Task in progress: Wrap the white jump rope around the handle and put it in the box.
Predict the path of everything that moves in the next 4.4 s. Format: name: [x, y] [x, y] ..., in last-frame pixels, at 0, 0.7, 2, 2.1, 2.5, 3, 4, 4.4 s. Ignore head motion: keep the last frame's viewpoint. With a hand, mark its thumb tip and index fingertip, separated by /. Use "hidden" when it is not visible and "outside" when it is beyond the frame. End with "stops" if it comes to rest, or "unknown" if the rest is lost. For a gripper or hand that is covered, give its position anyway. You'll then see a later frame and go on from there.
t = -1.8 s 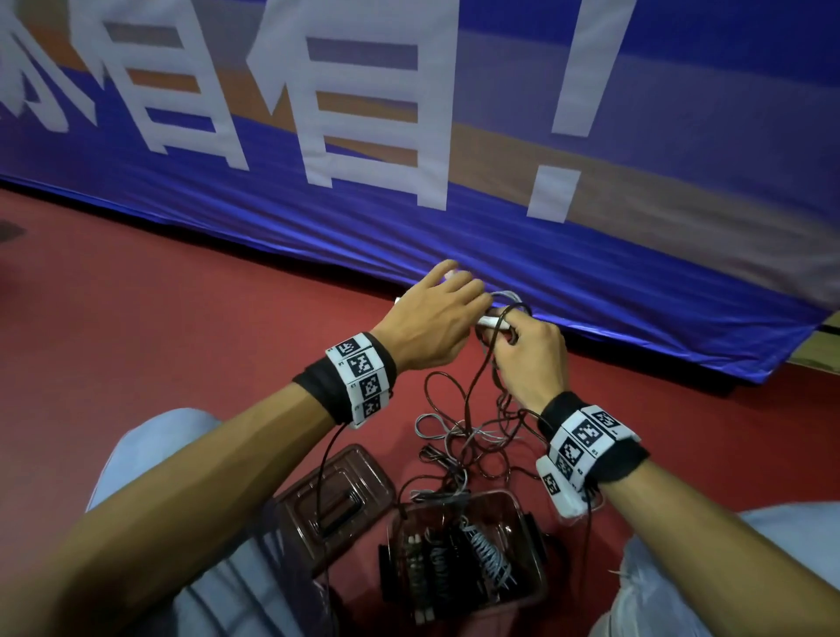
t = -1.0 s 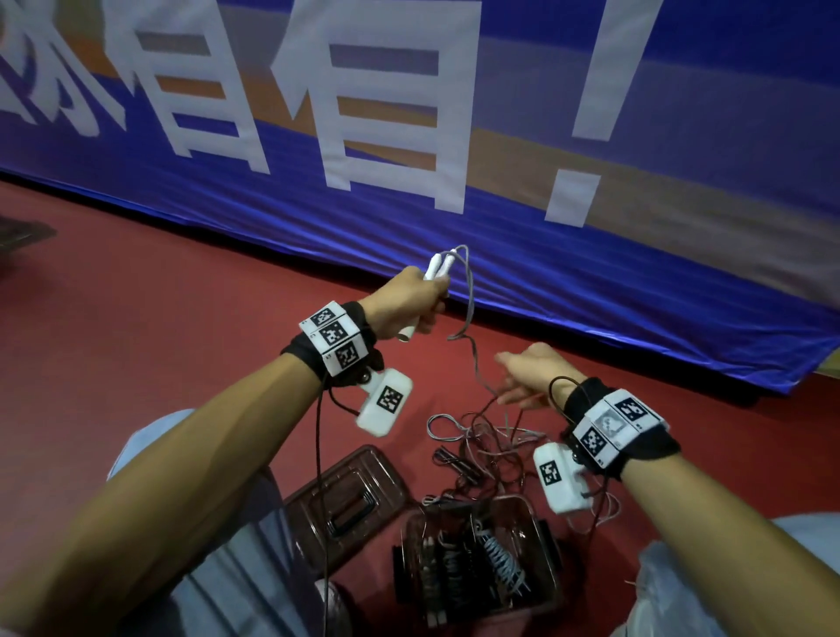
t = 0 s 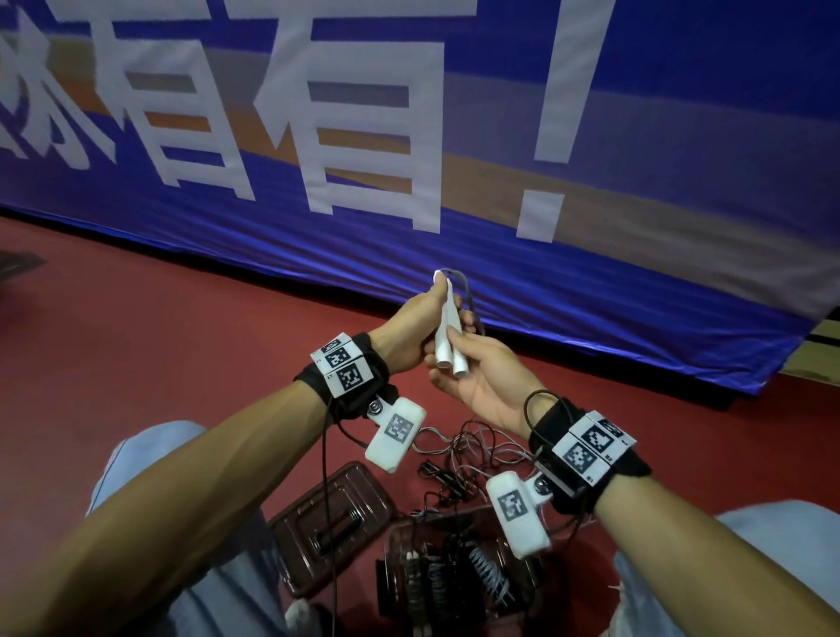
white jump rope with grey cord: [450, 328] [442, 324] [475, 303] [487, 297] [491, 311] [445, 358] [413, 344] [457, 371]
left hand: [447, 272]/[464, 309] [375, 267]/[373, 262] [452, 298]/[448, 334] [457, 309]/[457, 345] [469, 347]/[459, 319] [440, 342]/[419, 342] [392, 350]/[382, 343] [436, 360]/[420, 361]
right hand: [446, 326]/[428, 337] [439, 331]/[439, 359] [454, 313]/[467, 342] [465, 303]/[475, 331] [465, 311]/[470, 344] [428, 375]/[453, 397] [429, 375]/[425, 393] [464, 340]/[514, 355]

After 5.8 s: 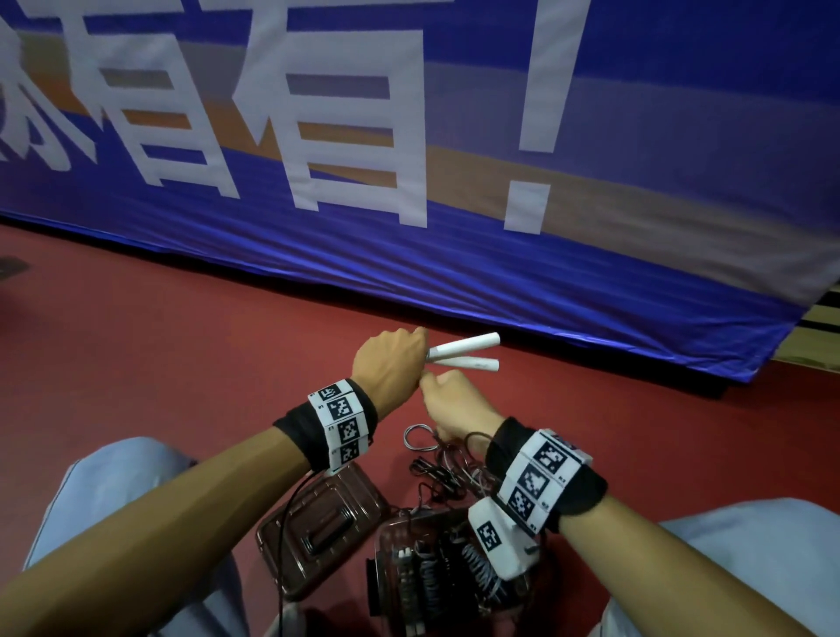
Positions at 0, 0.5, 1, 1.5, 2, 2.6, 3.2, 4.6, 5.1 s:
white jump rope with grey cord: [444, 356] [434, 372] [429, 396] [429, 385] [435, 374] [458, 355] [448, 323] [445, 410] [446, 374]
left hand: [414, 356]/[413, 347] [403, 362]/[408, 366] [403, 369]/[399, 373] [399, 370]/[396, 373] [410, 362]/[405, 364] [432, 348]/[445, 345] [432, 342]/[422, 345] [417, 375]/[410, 375] [443, 338]/[439, 337]
right hand: [422, 366]/[426, 403] [427, 375]/[473, 381] [420, 385]/[471, 386] [421, 360]/[431, 384] [429, 348]/[466, 372] [451, 326]/[447, 361] [455, 340]/[444, 354] [417, 397]/[443, 409] [439, 343]/[426, 395]

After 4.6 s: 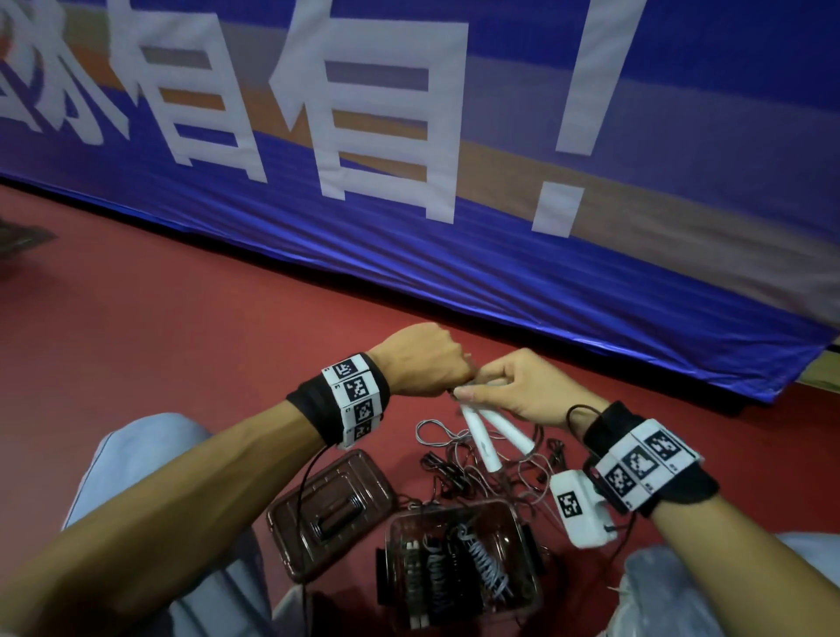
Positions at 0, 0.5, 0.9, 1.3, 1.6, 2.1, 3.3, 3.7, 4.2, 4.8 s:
white jump rope with grey cord: [475, 407] [483, 371] [477, 319] [474, 333] [471, 352] [476, 386] [485, 370] [481, 334] [464, 350] [460, 366]
left hand: [448, 370]/[440, 370] [481, 335]/[478, 333] [461, 339]/[473, 342] [456, 350]/[449, 351] [449, 364]/[442, 359] [444, 368]/[443, 368] [483, 324]/[477, 327] [461, 339]/[453, 339] [436, 353]/[431, 345] [432, 354]/[432, 351]
right hand: [452, 392]/[473, 406] [482, 339]/[462, 390] [479, 328]/[468, 351] [468, 363]/[469, 384] [469, 364]/[468, 393] [472, 377]/[505, 372] [490, 341]/[465, 388] [474, 339]/[472, 359] [463, 373]/[451, 384] [449, 378]/[489, 384]

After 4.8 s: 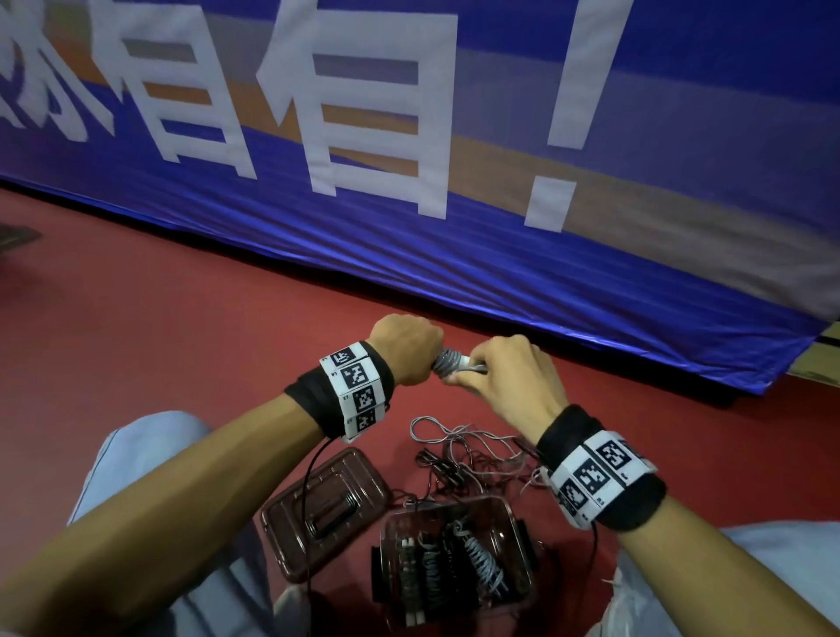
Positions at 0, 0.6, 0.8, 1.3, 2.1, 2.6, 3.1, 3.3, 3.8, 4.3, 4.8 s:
white jump rope with grey cord: [451, 363] [453, 366] [453, 370] [456, 388] [468, 349] [470, 313] [461, 348] [465, 362] [457, 403] [449, 398] [458, 383]
left hand: [424, 352]/[423, 348] [425, 344]/[424, 343] [425, 341]/[427, 342] [469, 335]/[448, 343] [466, 312]/[465, 311] [447, 323]/[443, 317] [433, 358]/[426, 350] [429, 364]/[430, 358] [427, 380]/[429, 375] [425, 366]/[419, 366] [468, 321]/[449, 334]
right hand: [440, 376]/[481, 381] [442, 377]/[486, 383] [442, 380]/[495, 384] [445, 397]/[486, 417] [498, 333]/[448, 369] [474, 323]/[442, 334] [457, 368]/[452, 368] [471, 395]/[462, 404] [449, 418]/[491, 405] [437, 411]/[455, 414] [454, 389]/[448, 409]

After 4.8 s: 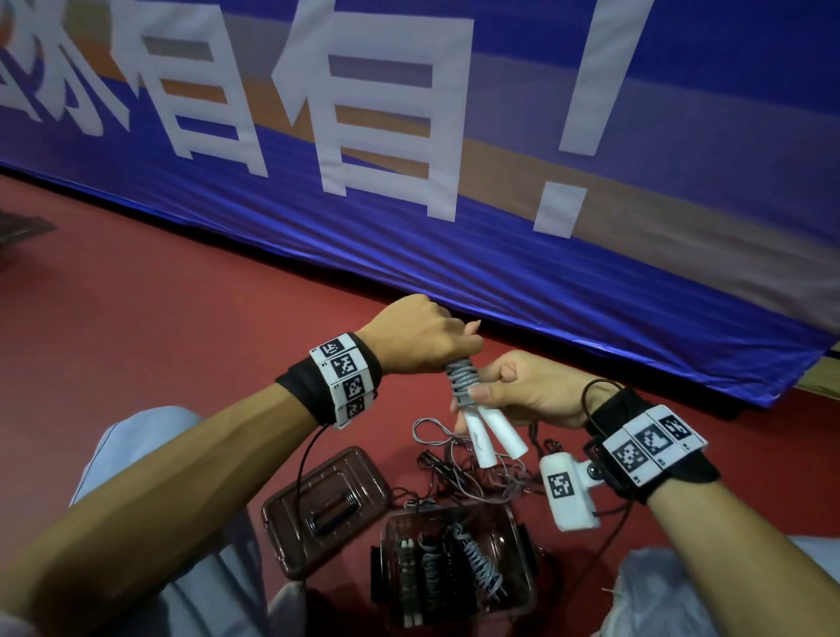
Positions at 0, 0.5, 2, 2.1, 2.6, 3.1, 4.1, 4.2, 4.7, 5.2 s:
white jump rope with grey cord: [466, 385] [477, 343] [455, 400] [455, 401] [454, 369] [469, 328] [456, 374] [456, 379] [445, 403] [442, 403]
left hand: [478, 324]/[458, 336] [465, 298]/[456, 311] [431, 363]/[430, 363] [433, 365]/[430, 366] [459, 313]/[445, 325] [445, 323]/[444, 320] [419, 371]/[418, 363] [418, 369]/[418, 362] [421, 366]/[421, 365] [453, 341]/[436, 347]
right hand: [462, 391]/[455, 410] [497, 319]/[463, 352] [443, 426]/[470, 416] [440, 430]/[474, 424] [469, 361]/[438, 399] [485, 319]/[458, 348] [467, 398]/[492, 385] [464, 407]/[492, 381] [439, 429]/[473, 423] [435, 432]/[469, 438]

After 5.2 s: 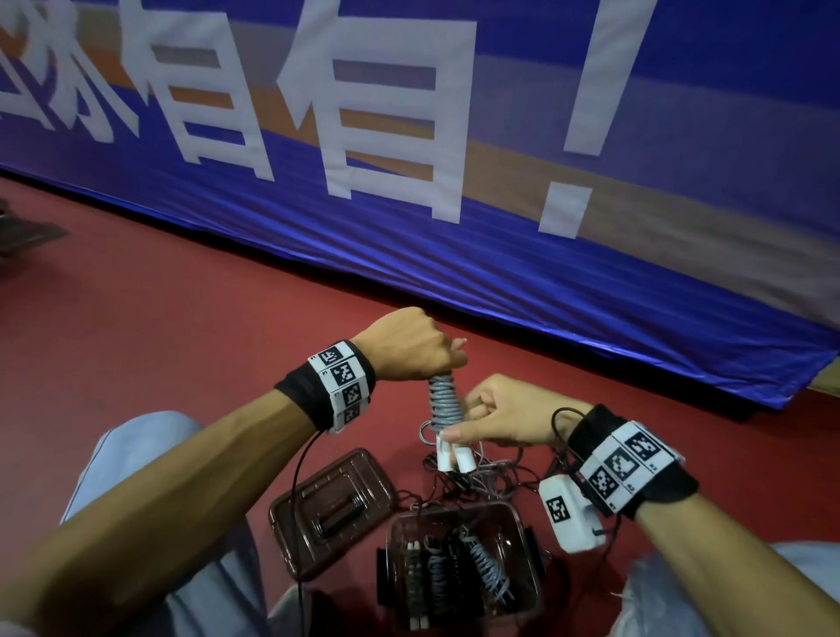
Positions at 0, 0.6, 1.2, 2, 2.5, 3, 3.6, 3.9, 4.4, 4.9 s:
white jump rope with grey cord: [446, 405] [456, 340] [451, 354] [447, 396] [442, 403] [459, 344] [458, 358] [461, 379] [461, 370] [442, 378]
left hand: [457, 343]/[440, 349] [443, 325]/[442, 321] [411, 353]/[409, 344] [411, 365]/[413, 362] [444, 347]/[428, 351] [442, 329]/[445, 323] [426, 370]/[417, 360] [425, 385]/[419, 374] [419, 361]/[420, 355] [401, 339]/[401, 345]
right hand: [439, 434]/[473, 440] [478, 346]/[457, 387] [471, 384]/[461, 383] [444, 425]/[471, 393] [433, 434]/[461, 444] [484, 339]/[467, 374] [488, 384]/[467, 391] [490, 408]/[484, 427] [476, 395]/[498, 369] [439, 414]/[470, 413]

